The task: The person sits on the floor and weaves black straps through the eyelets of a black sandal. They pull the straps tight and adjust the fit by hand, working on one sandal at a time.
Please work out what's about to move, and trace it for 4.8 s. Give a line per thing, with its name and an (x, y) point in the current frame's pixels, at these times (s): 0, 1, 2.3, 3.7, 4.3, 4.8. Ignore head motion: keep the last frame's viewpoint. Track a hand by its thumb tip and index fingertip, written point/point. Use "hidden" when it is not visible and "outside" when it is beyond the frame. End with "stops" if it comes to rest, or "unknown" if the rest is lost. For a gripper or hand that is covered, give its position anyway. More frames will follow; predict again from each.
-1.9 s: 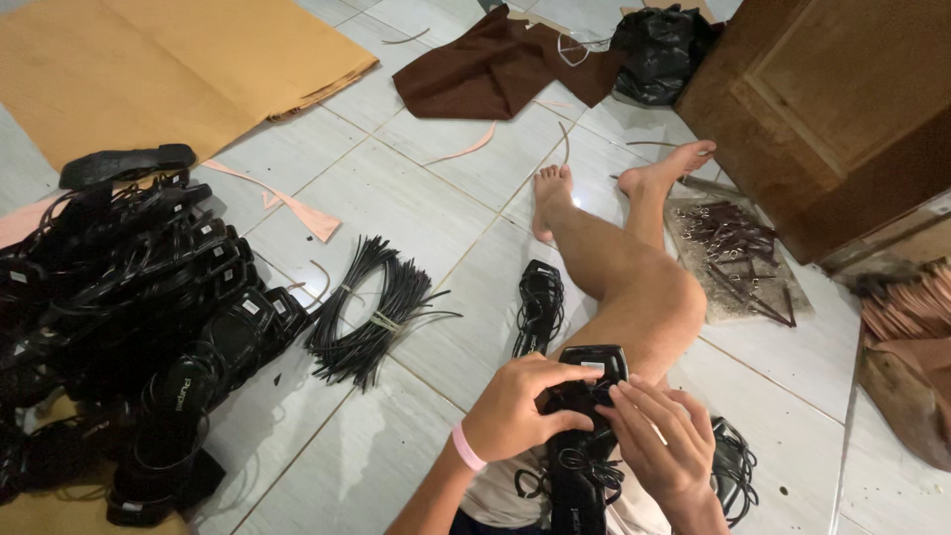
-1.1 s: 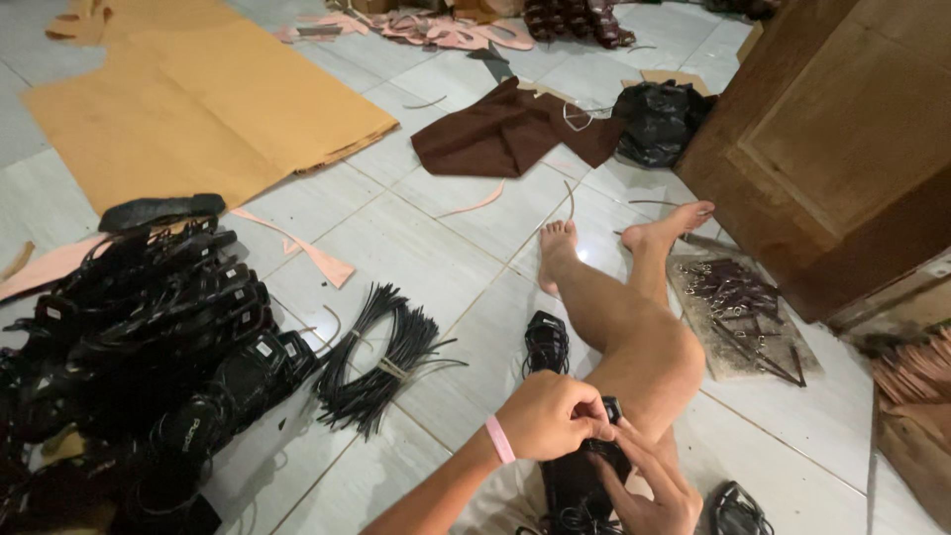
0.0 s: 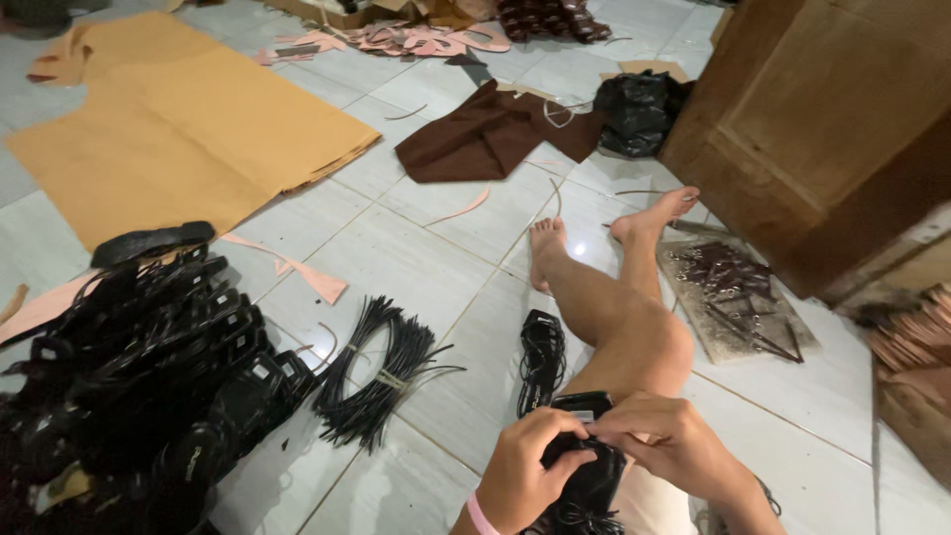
black strappy sandal: (582, 473) (577, 462) (574, 414) outside outside outside
left hand: (593, 453)/(579, 431) (571, 461)/(576, 408) (592, 408)/(584, 365) (704, 456)/(730, 531) (665, 475)/(746, 529) (658, 463)/(731, 523)
right hand: (609, 440)/(593, 423) (635, 432)/(625, 409) (683, 423)/(691, 416) outside outside outside

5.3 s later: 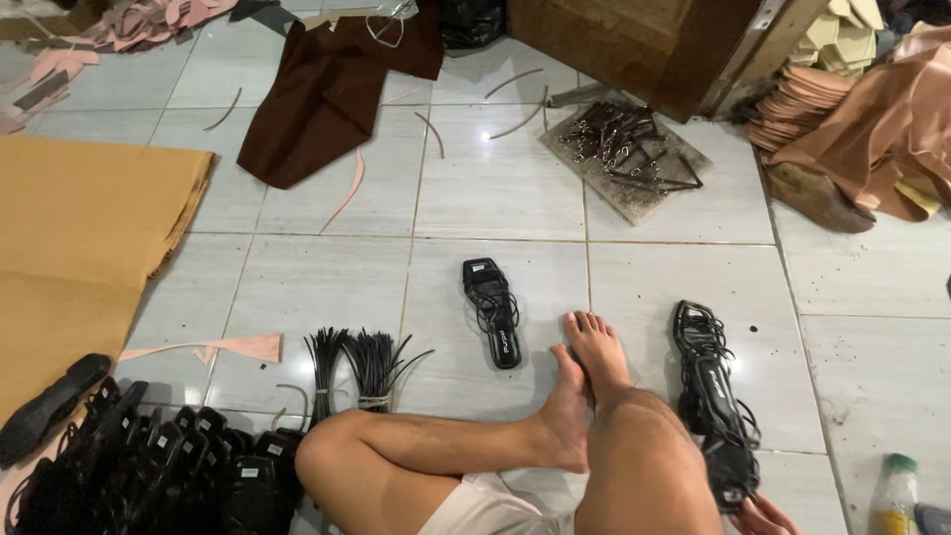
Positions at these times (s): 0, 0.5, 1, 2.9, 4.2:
black strappy sandal: (722, 431) (692, 370) (749, 357) (736, 370) (736, 370)
black strappy sandal: (698, 339) (698, 339) (776, 260) (724, 305) (724, 305)
left hand: (565, 340)/(640, 359) (538, 352)/(599, 364) (781, 285)/(771, 256) (719, 251)/(719, 243) (493, 360)/(498, 363)
right hand: (762, 457)/(768, 448) (692, 423)/(692, 411) (758, 404)/(758, 388) (795, 458)/(799, 453) (533, 378)/(540, 380)

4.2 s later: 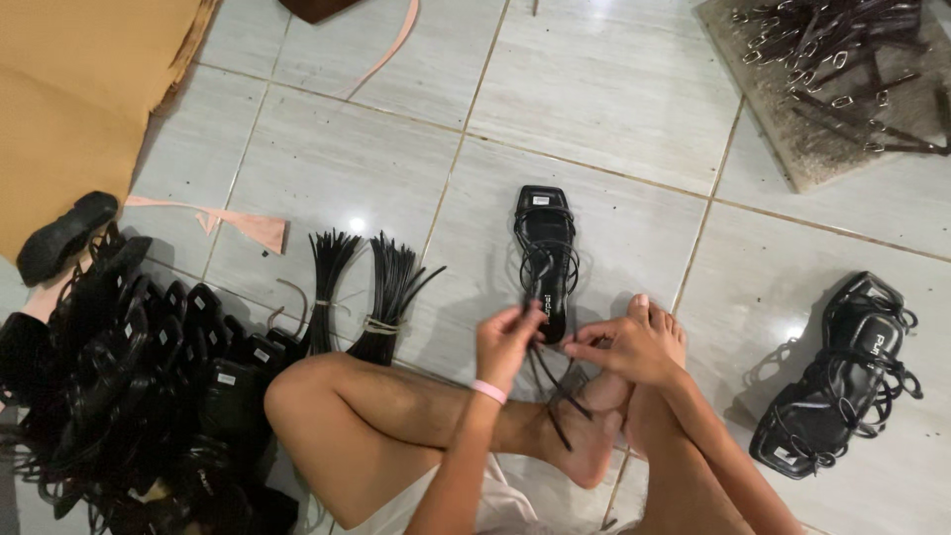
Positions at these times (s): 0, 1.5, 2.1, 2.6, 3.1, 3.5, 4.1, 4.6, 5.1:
black strappy sandal: (545, 262) (552, 339) (556, 341) (553, 341) (552, 343) (543, 352) (548, 339) stops
thin black strap: (556, 374) (618, 294) (580, 278) (562, 274) (567, 321) (573, 334) (616, 401) (628, 399) (610, 390)
few loose black straps: (547, 398) (472, 322) stops
left hand: (529, 311)/(535, 313) (547, 369)/(537, 340) (539, 351)/(550, 330) (551, 375)/(565, 362) (569, 364)/(565, 351) (563, 361)/(566, 354) (587, 355)/(585, 355) (590, 357)/(578, 352) (591, 350)/(576, 349)
right hand: (570, 351)/(579, 349) (620, 309)/(615, 294) (583, 307)/(589, 291) (572, 319)/(575, 296) (574, 323)/(571, 310) (581, 338)/(568, 323) (615, 369)/(611, 360) (635, 394)/(617, 399) (617, 443)/(618, 428)

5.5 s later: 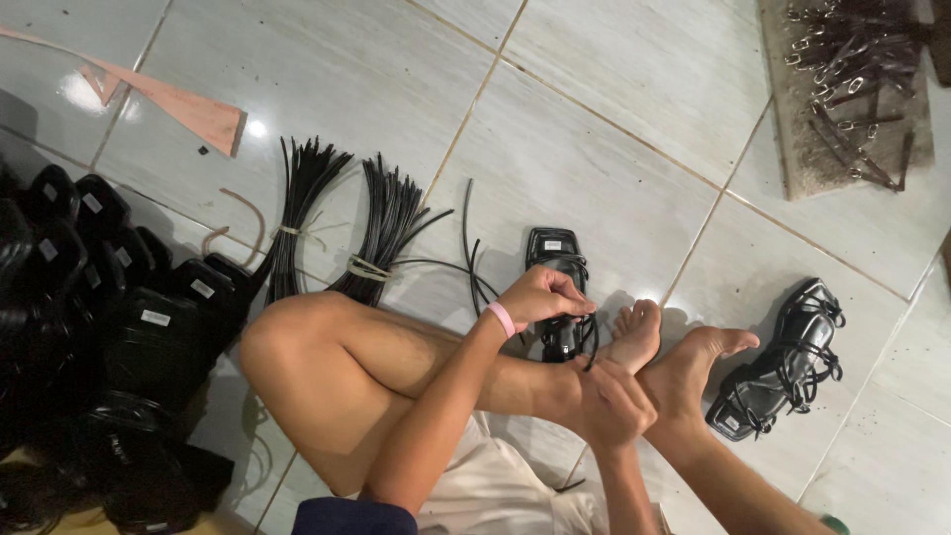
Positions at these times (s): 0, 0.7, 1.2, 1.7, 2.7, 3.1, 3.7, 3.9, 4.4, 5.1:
thin black strap: (594, 342) (573, 335) (584, 330) (598, 324) (599, 312) (603, 315) (627, 363) (635, 365) (636, 330) (629, 349)
right hand: (586, 359)/(593, 363) (562, 360)/(562, 346) (567, 339)/(573, 341) (576, 325)/(584, 334) (599, 322)/(610, 309) (616, 325)/(612, 323) (670, 405)/(654, 411) (669, 410)/(658, 399) (614, 330)/(598, 327) (606, 338)/(601, 328)

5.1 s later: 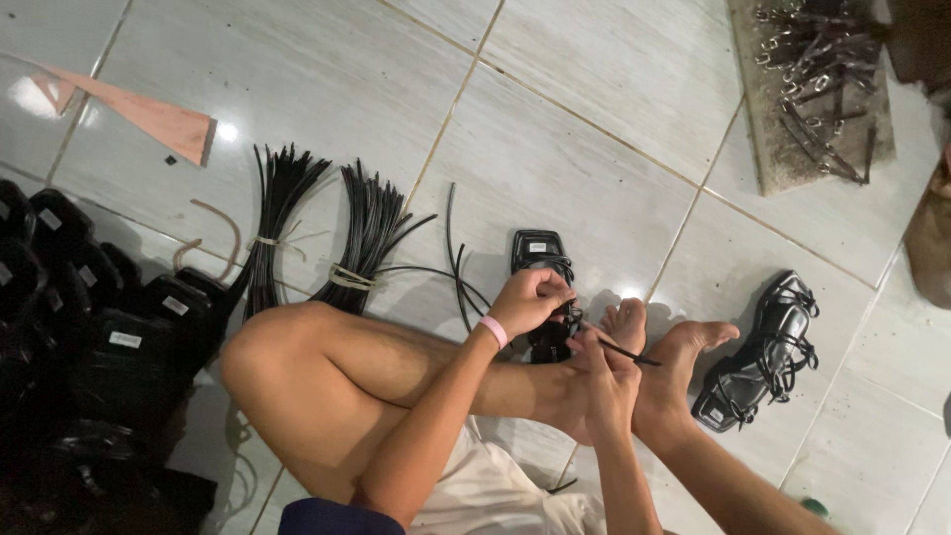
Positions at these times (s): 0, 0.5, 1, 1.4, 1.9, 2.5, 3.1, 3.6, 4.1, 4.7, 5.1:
thin black strap: (612, 346) (603, 353) (600, 354) (601, 353) (606, 358) (594, 337) (609, 323) (585, 323) (579, 325) (569, 313) (551, 307)
left hand: (572, 292)/(567, 296) (564, 289)/(562, 295) (568, 302)/(565, 293) (565, 314)/(580, 295) (567, 326)/(578, 305) (569, 328)/(574, 305) (568, 317)/(570, 295) (568, 315)/(563, 285) (567, 317)/(568, 297) (555, 311)/(561, 287) (526, 302)/(533, 294)
right hand: (590, 336)/(584, 327) (588, 340)/(579, 335) (584, 342)/(574, 337) (585, 340)/(573, 334) (588, 346)/(576, 340) (605, 345)/(591, 339) (629, 325)/(633, 308) (611, 325)/(604, 310) (602, 326)/(589, 312) (571, 329)/(573, 301) (559, 320)/(568, 303)

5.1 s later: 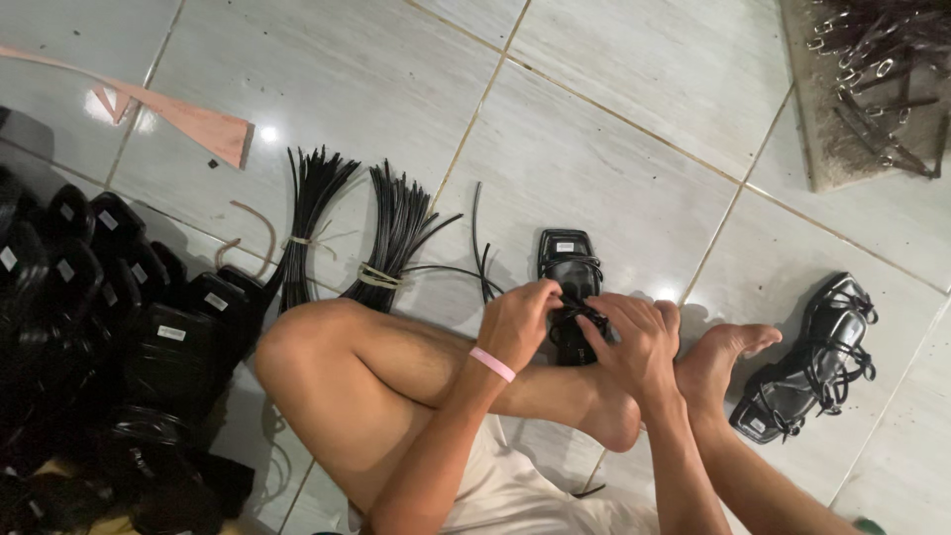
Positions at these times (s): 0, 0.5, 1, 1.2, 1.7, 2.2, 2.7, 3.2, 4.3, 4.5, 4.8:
thin black strap: (576, 306) (554, 321) (573, 320) (573, 319) (585, 315) (585, 315) (583, 317) (572, 319) (586, 315) stops
left hand: (550, 300)/(557, 292) (501, 341)/(543, 337) (535, 340)/(543, 341) (528, 336)/(544, 338) (551, 334)/(579, 329) (566, 329)/(579, 317) (577, 331)/(580, 323) (578, 325)/(573, 321) (569, 324)/(577, 308) (559, 324)/(576, 320) (559, 326)/(579, 322)
right hand: (584, 319)/(594, 302) (584, 322)/(594, 300) (591, 320)/(594, 297) (590, 322)/(595, 299) (592, 322)/(592, 298) (591, 323)/(592, 304) (590, 324)/(591, 304) (591, 323)/(589, 306) (601, 326)/(610, 308) stops

